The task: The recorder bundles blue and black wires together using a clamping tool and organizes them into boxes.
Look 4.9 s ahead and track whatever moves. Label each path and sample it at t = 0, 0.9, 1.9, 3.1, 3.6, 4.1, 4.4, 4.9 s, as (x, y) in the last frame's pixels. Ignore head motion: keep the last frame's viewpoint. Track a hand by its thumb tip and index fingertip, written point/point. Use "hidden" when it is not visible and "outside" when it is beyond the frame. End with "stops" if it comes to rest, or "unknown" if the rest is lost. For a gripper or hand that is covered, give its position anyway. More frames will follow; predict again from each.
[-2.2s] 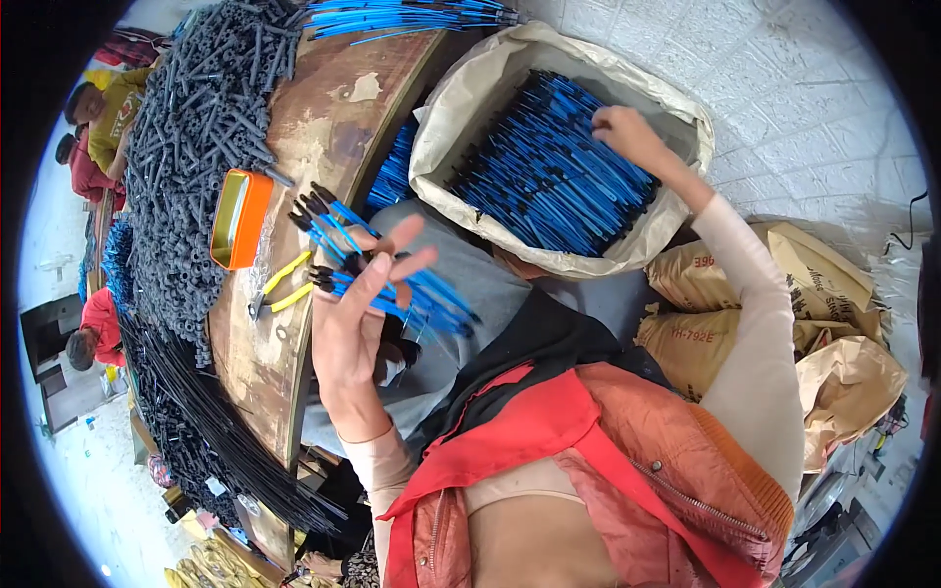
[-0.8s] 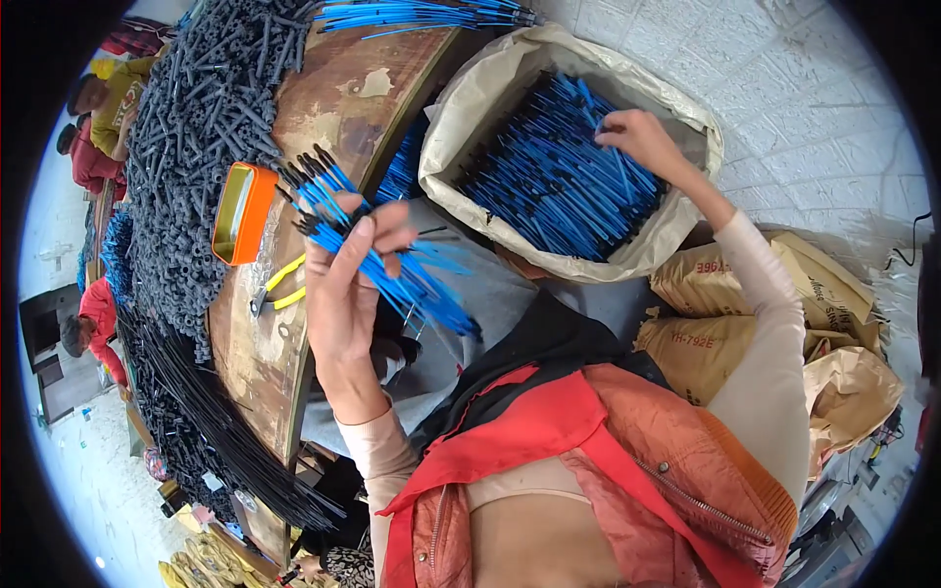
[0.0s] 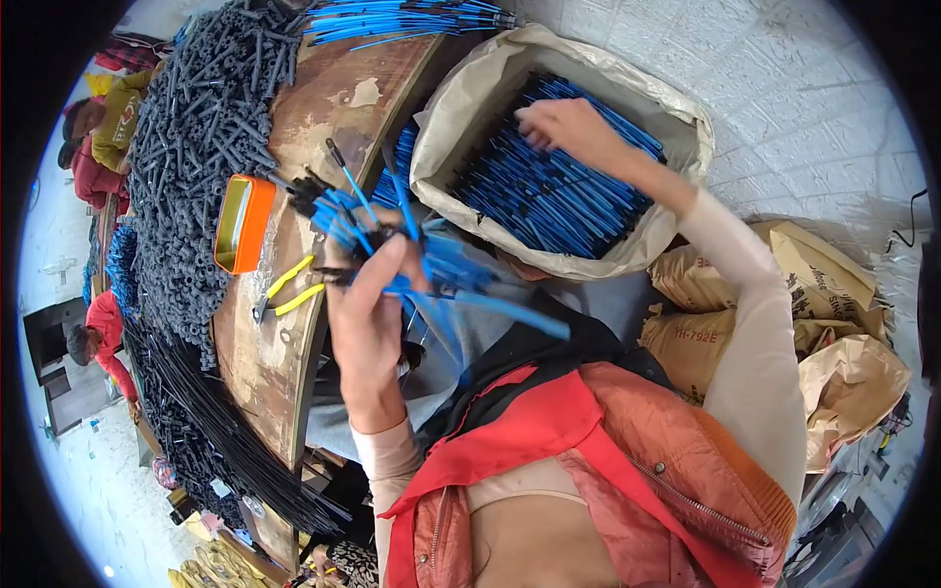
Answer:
bundle of blue and black ribs: (394, 247) (417, 183) (335, 440) (301, 428) (301, 444) (316, 418) (285, 399) (293, 390)
blue rib with black joints: hidden hidden hidden (329, 386) (306, 421) hidden hidden hidden
left hand: (400, 242)/(395, 221) (465, 180)/(429, 160) (311, 497)/(327, 500) (299, 425)/(275, 385) (286, 441)/(271, 431) (320, 409)/(305, 395) (283, 405)/(276, 370) (290, 381)/(275, 363)
right hand: (533, 125)/(540, 135) (502, 195)/(500, 178) (575, 156)/(573, 151) (353, 384)/(342, 372) (317, 413)/(320, 407) (305, 349)/(308, 343) (263, 187)/(258, 182) (238, 192)/(241, 185)

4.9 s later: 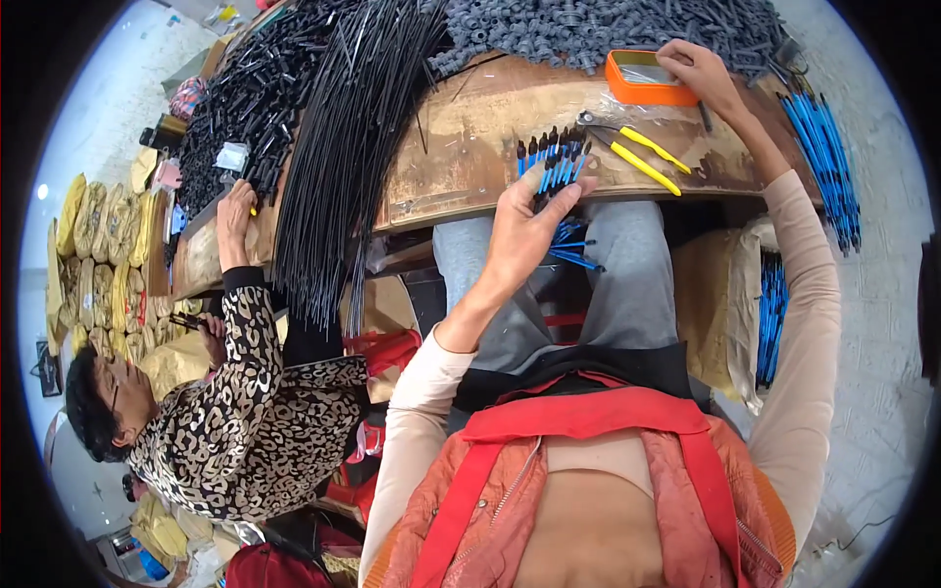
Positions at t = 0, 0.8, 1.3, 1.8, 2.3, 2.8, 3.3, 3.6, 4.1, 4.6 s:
bundle of blue and black ribs: (559, 198) (556, 307) (550, 317) (559, 320) (560, 321) stops
thin metal wire: hidden (598, 270) (595, 270) (591, 269) (587, 266) (578, 263) (573, 267) (566, 270) stops
left hand: (577, 192)/(582, 165) (576, 286)/(584, 269) (568, 291)/(576, 276) (577, 291)/(585, 277) (578, 293)/(586, 279) (579, 294)/(587, 282) (581, 297)/(591, 284) stops
right hand: (663, 61)/(663, 60) (595, 251)/(584, 240) (592, 263)/(586, 240) (609, 275)/(597, 261) (610, 275)/(597, 260) (607, 272)/(596, 259) (610, 276)/(600, 263) (609, 281)/(594, 263) (608, 279)/(591, 266) (601, 278)/(583, 270)

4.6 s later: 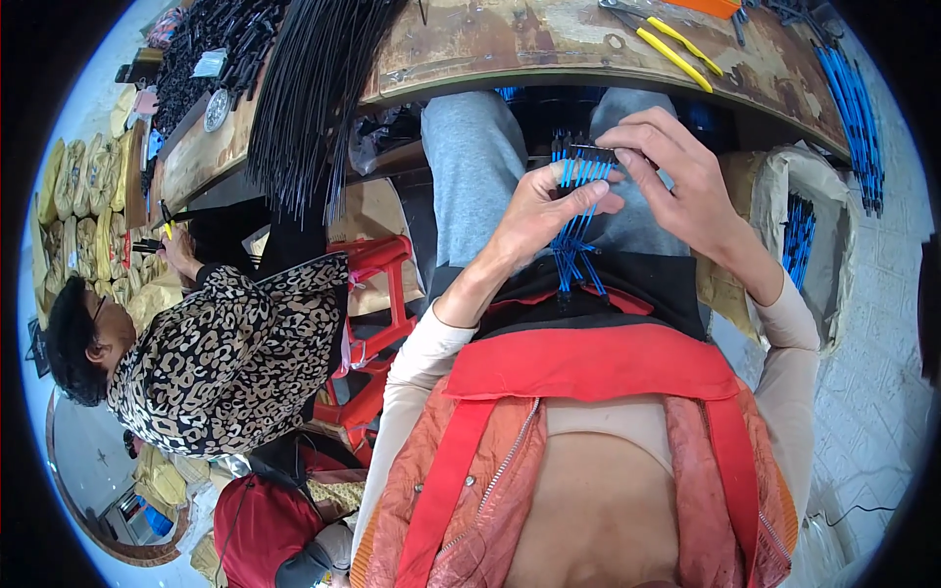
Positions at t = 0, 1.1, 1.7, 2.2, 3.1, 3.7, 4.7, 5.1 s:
bundle of blue and black ribs: (576, 215) (570, 108) (562, 91) (561, 92) (559, 94) (561, 94) stops
thin metal wire: (585, 147) (550, 75) (549, 51) (545, 47) (537, 40) stops
left hand: (603, 187)/(613, 177) (585, 89)/(597, 72) (590, 78)/(603, 70) unknown
right hand: (629, 156)/(611, 142) outside outside (653, 44)/(615, 4) (654, 56)/outside (653, 48)/outside (654, 34)/outside (649, 34)/outside

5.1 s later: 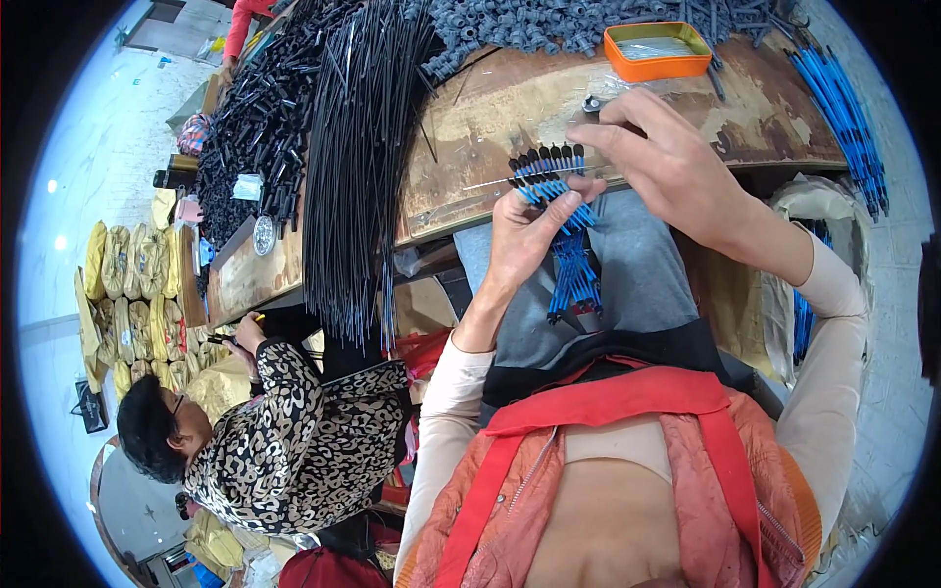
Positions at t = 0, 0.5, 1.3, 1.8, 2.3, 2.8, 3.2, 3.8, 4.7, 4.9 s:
bundle of blue and black ribs: (566, 228) (567, 229) (569, 231) (570, 230) (576, 233) (574, 228) (576, 232) (585, 256) (517, 307) (486, 265)
thin metal wire: (528, 176) (530, 175) (541, 180) (542, 182) (546, 184) (548, 177) (549, 179) (548, 189) hidden hidden
thin metal wire: hidden (564, 145) (563, 150) (568, 148) (559, 153) (586, 139) (570, 148) (546, 171) hidden hidden
left hand: (575, 198)/(585, 184) (575, 199)/(585, 184) (582, 204)/(592, 189) (585, 203)/(596, 188) (590, 205)/(601, 189) (590, 201)/(602, 185) (590, 203)/(601, 187) (606, 223)/(617, 201) (530, 298)/(527, 278) (491, 251)/(486, 226)
right hand: (621, 159)/(586, 132) (612, 158)/(573, 134) (612, 163)/(566, 145) (612, 159)/(577, 142) (609, 173)/(568, 143) (656, 136)/(622, 119) (635, 144)/(608, 131) (621, 104)/(582, 81) (590, 235)/(542, 255) (565, 225)/(540, 258)

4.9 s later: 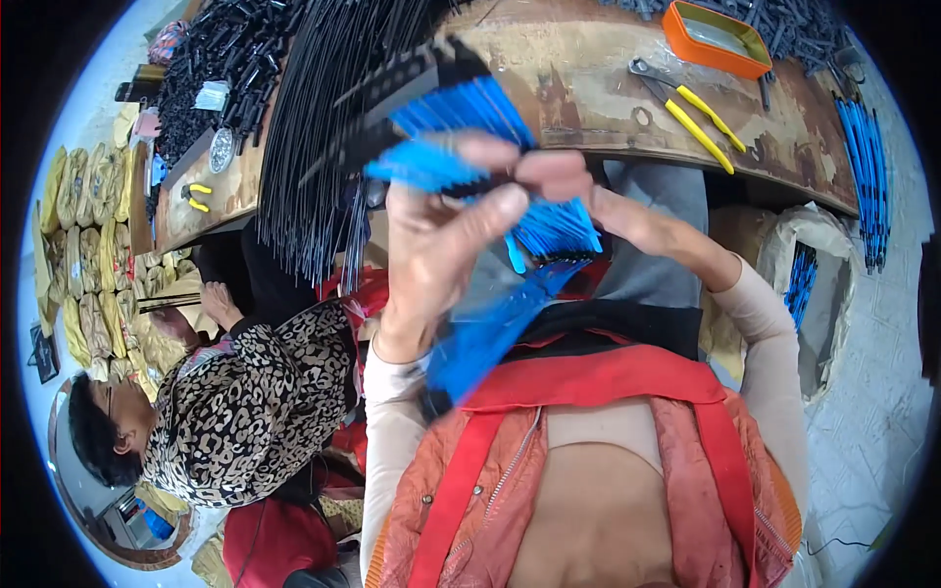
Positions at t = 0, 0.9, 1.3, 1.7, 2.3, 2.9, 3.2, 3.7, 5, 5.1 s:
bundle of blue and black ribs: (493, 220) (563, 191) (545, 157) (567, 202) (553, 203) (557, 200) (564, 203) (576, 211) stops
thin metal wire: hidden (573, 122) (571, 158) (569, 191) (533, 200) (595, 188) (611, 196) (629, 210) (624, 197) (627, 194)
thin metal wire: hidden (559, 92) (523, 58) (571, 156) (531, 178) (583, 167) (599, 174) (614, 185) (606, 174) (609, 171)
thin metal wire: hidden hidden hidden hidden hidden hidden hidden (599, 75) (583, 74) (576, 72)
left hand: (523, 212)/(523, 178) (589, 170)/(600, 150) (495, 175)/(475, 141) (566, 186)/(589, 130) (562, 181)/(575, 132) (557, 186)/(587, 130) (568, 191)/(595, 133) (574, 191)/(609, 139) (573, 195)/(606, 128) (574, 192)/(607, 124)
right hand: (588, 190)/(543, 218) (581, 155)/(561, 123) (525, 111)/(507, 103) (558, 212)/(534, 178) (719, 40)/(714, 30) (583, 89)/(564, 74) (574, 89)/(543, 72) (635, 101)/(606, 72) (608, 90)/(589, 71) (600, 87)/(582, 68)

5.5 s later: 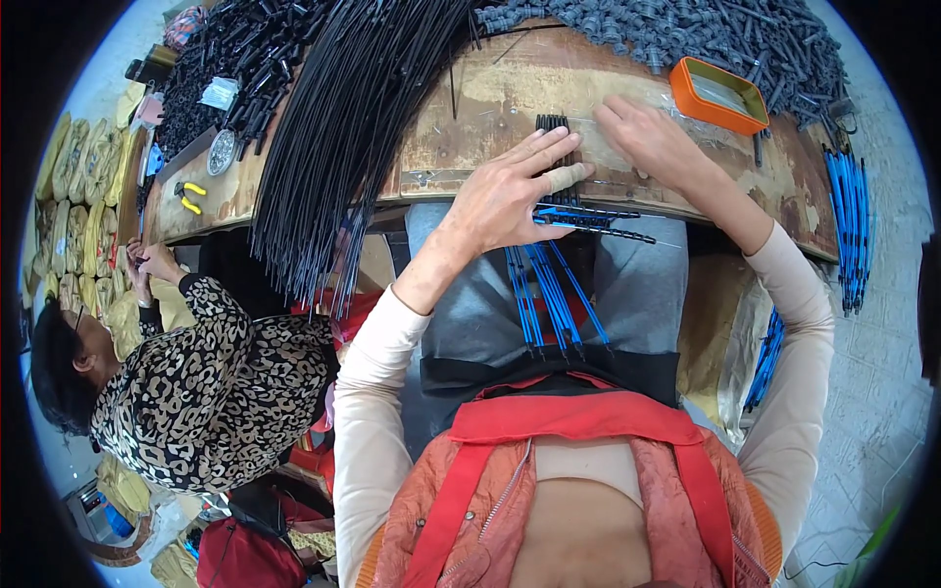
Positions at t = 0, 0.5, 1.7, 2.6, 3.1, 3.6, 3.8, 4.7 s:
bundle of blue and black ribs: (550, 243) (549, 242) (615, 244) (591, 249) (590, 225) stops
left hand: (557, 229)/(598, 167) (557, 230)/(599, 168) (623, 272)/(622, 218) (602, 269)/(604, 249) (591, 260)/(594, 229) (544, 54)/(544, 48) (594, 43)/(593, 22) (587, 81)/(593, 69)
right hand: (616, 133)/(609, 120) (606, 135)/(597, 119) (601, 243)/(589, 205) (578, 238)/(565, 204) (571, 218)/(563, 190) (566, 205)/(558, 176) (567, 203)/(556, 175) (587, 206)/(558, 170)

